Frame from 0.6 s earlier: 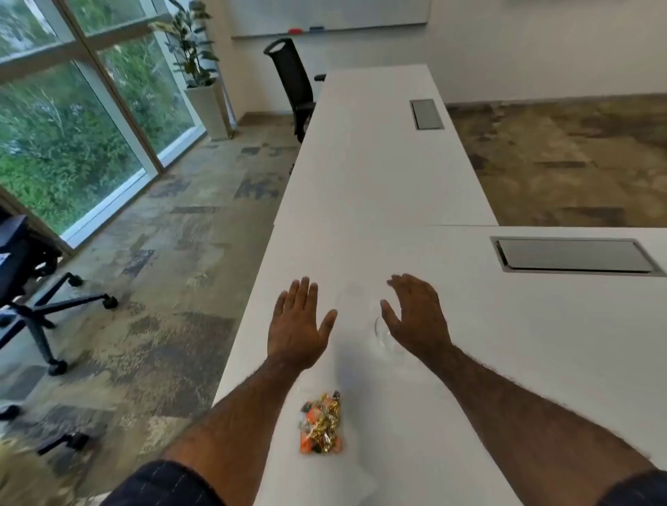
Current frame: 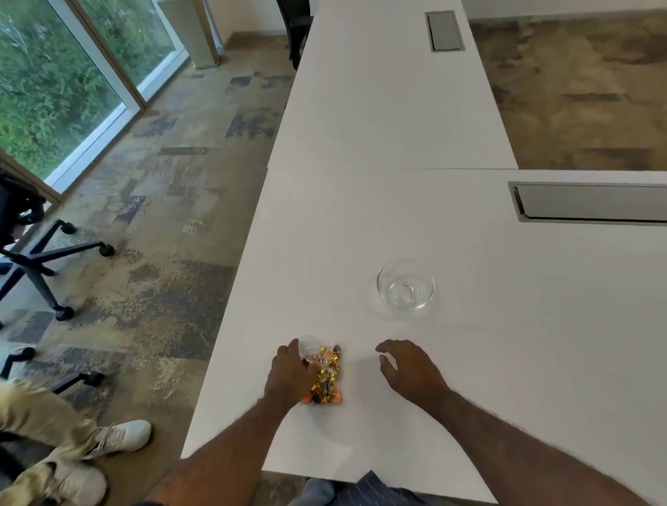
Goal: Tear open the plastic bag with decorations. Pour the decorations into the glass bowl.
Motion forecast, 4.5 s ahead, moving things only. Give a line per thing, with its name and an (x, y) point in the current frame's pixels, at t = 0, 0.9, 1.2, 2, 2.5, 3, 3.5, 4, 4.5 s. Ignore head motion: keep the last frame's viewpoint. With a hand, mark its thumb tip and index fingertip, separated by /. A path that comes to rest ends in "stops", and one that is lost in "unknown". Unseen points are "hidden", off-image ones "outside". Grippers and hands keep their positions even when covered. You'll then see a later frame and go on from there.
clear plastic bag: (322, 372) (353, 370) (355, 370) (355, 346) (366, 319) (418, 288) (426, 286) (416, 282) (419, 267)
orange, black and gold decorations: (324, 376) (353, 373) (353, 375) (355, 343) (366, 316) (422, 297) (428, 287) (409, 288) (406, 290)
left hand: (315, 364)/(298, 346) (350, 344)/(339, 321) (351, 336)/(350, 352) (333, 332)/(331, 339) (358, 309)/(351, 315) (389, 262)/(391, 276) (388, 313)/(387, 296) (389, 305)/(389, 293) (390, 313)/(388, 286)
right hand: (382, 358)/(378, 352) (368, 361)/(368, 367) (355, 358)/(365, 363) (368, 337)/(381, 349) (399, 316)/(385, 332) (431, 303)/(417, 301) (447, 290)/(446, 290) (430, 272)/(427, 273) (434, 246)/(430, 252)

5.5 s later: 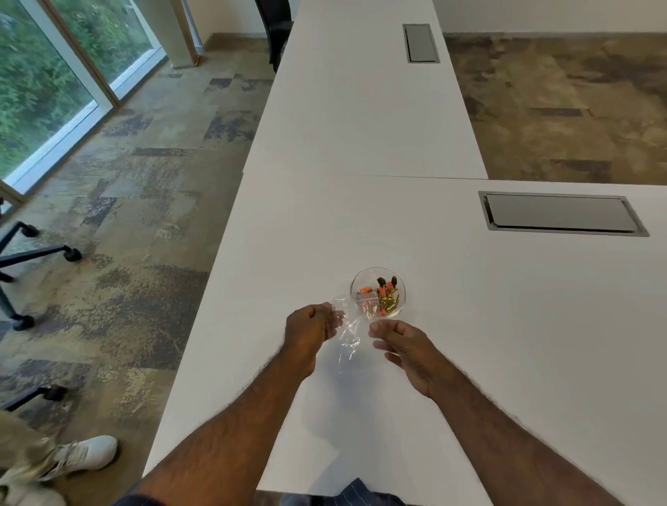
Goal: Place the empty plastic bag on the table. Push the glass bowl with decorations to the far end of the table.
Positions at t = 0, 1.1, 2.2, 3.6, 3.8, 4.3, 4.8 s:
clear plastic bag: (348, 332) (330, 368) (334, 353) (334, 353) (334, 353) hidden hidden
glass bowl: (377, 293) (377, 293) (377, 293) (460, 270) (508, 265) (594, 256) (610, 275)
orange, black and gold decorations: (380, 296) (380, 296) (380, 296) (464, 272) (512, 268) (599, 258) (616, 276)
left hand: (327, 307)/(337, 312) (329, 341)/(329, 341) (334, 301)/(332, 297) (438, 253)/(448, 247) (486, 247)/(494, 243) (580, 235)/(579, 234) (593, 254)/(595, 255)
right hand: (370, 325)/(370, 325) (346, 335)/(344, 343) (403, 318)/(397, 316) (490, 265)/(473, 256) (539, 260)/(524, 252) (621, 255)/(610, 247) (639, 276)/(630, 265)

